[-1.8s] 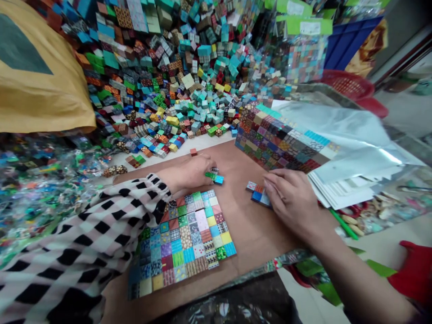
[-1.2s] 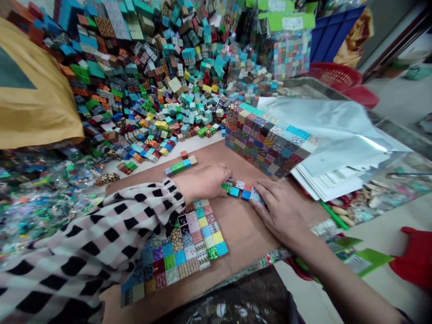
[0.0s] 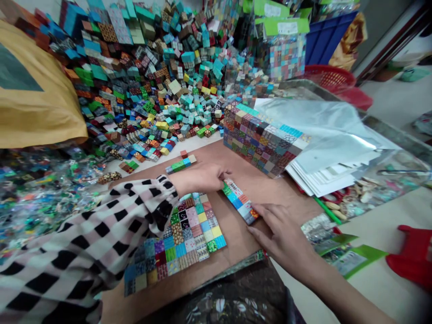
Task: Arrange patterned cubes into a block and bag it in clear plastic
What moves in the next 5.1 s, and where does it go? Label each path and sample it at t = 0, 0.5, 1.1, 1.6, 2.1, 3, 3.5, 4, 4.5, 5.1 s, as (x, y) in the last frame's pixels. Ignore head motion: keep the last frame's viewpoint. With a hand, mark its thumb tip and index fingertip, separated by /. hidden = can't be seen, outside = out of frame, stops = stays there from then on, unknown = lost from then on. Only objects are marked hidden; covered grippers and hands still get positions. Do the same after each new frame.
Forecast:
green and blue cube cluster: (232, 191) (231, 193) (206, 204) (205, 211) (205, 213) hidden hidden hidden hidden hidden
blue, red and grey cube cluster: (247, 211) (244, 215) (215, 232) (214, 237) (214, 237) hidden hidden hidden hidden hidden
left hand: (219, 187)/(232, 174) (229, 183)/(232, 181) (208, 185)/(209, 191) (204, 192)/(207, 198) (204, 194)/(210, 194) (186, 226)/(196, 209) (100, 262)/(107, 242) (108, 270)/(116, 250) (114, 268)/(121, 248) (113, 268)/(122, 249)
right hand: (253, 225)/(250, 206) (247, 227)/(243, 211) (220, 242)/(216, 226) (217, 252)/(214, 234) (214, 258)/(211, 234) (215, 255)/(211, 232) (234, 255)/(219, 251) (232, 242)/(218, 239) (222, 224)/(212, 221) (215, 207)/(207, 205)

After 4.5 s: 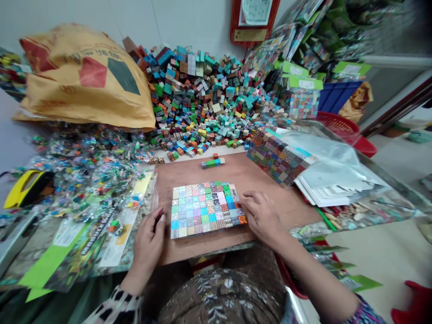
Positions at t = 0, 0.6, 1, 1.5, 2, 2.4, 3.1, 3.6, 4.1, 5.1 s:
red cube: (215, 156) (215, 156) (215, 156) (215, 156) (214, 157) (217, 159) (226, 163) hidden hidden hidden
cream cube: hidden hidden hidden (221, 161) hidden hidden (226, 169) (225, 170) (230, 170) (224, 182)
left hand: (163, 218)/(163, 209) (162, 217)/(164, 210) (162, 217)/(164, 210) (162, 219)/(163, 211) (161, 219)/(163, 212) (154, 198)/(153, 194) unknown
right hand: (245, 205)/(236, 203) (240, 194)/(232, 192) (239, 191)/(231, 190) (231, 169)/(227, 166) (216, 158)/(212, 159) (218, 160)/(215, 160) (225, 162)/(222, 163) (225, 171)/(219, 162) (231, 171)/(229, 172) (227, 181)/(222, 178)

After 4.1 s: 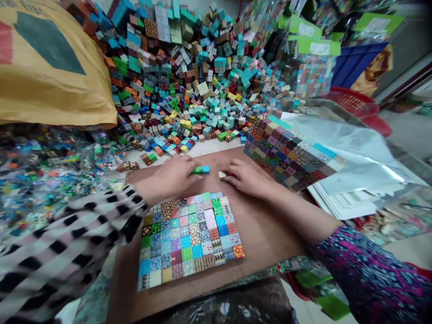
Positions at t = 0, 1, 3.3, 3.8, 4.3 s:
cream cube: (222, 175) (214, 195) (213, 196) (212, 201) (212, 201)
left hand: (200, 176)/(199, 170) (188, 224)/(187, 200) (141, 245)/(140, 222) (128, 229)/(140, 207) (176, 207)/(181, 206)
right hand: (223, 177)/(221, 176) (217, 196)/(210, 190) (223, 226)/(228, 195) (213, 290)/(196, 273) outside/(128, 322)

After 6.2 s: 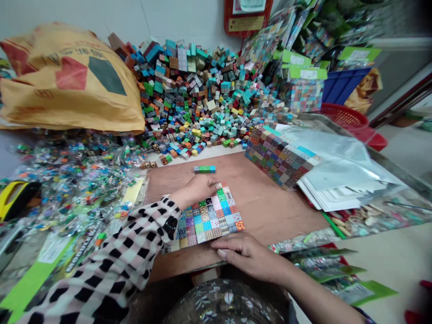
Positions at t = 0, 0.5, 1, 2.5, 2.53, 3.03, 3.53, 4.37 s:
left hand: (220, 186)/(220, 190) (213, 187)/(216, 178) (157, 217)/(159, 200) (164, 215)/(163, 201) (164, 215)/(163, 201) (160, 215)/(157, 202) (159, 214)/(160, 200) (162, 208)/(176, 233)
right hand: (219, 254)/(207, 253) (221, 267)/(209, 263) (238, 193)/(233, 180) (223, 200)/(227, 181) (223, 200)/(227, 181) (219, 200)/(224, 182) (222, 195)/(222, 182) (211, 224)/(220, 204)

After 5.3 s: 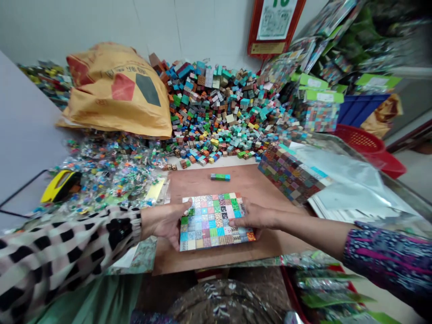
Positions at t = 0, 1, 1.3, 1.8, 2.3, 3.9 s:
large slab of patterned cubes: (215, 221) (216, 209) (214, 196) (213, 192) (213, 197) (210, 210)
left hand: (193, 200)/(201, 223) (196, 190)/(204, 209) (195, 179)/(201, 195) (197, 175)/(198, 183) unknown

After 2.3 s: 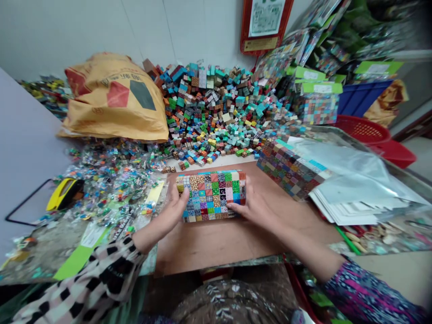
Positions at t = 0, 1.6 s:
large slab of patterned cubes: (211, 196) (207, 210)
right hand: (229, 204)/(240, 176) (214, 213)/(207, 193)

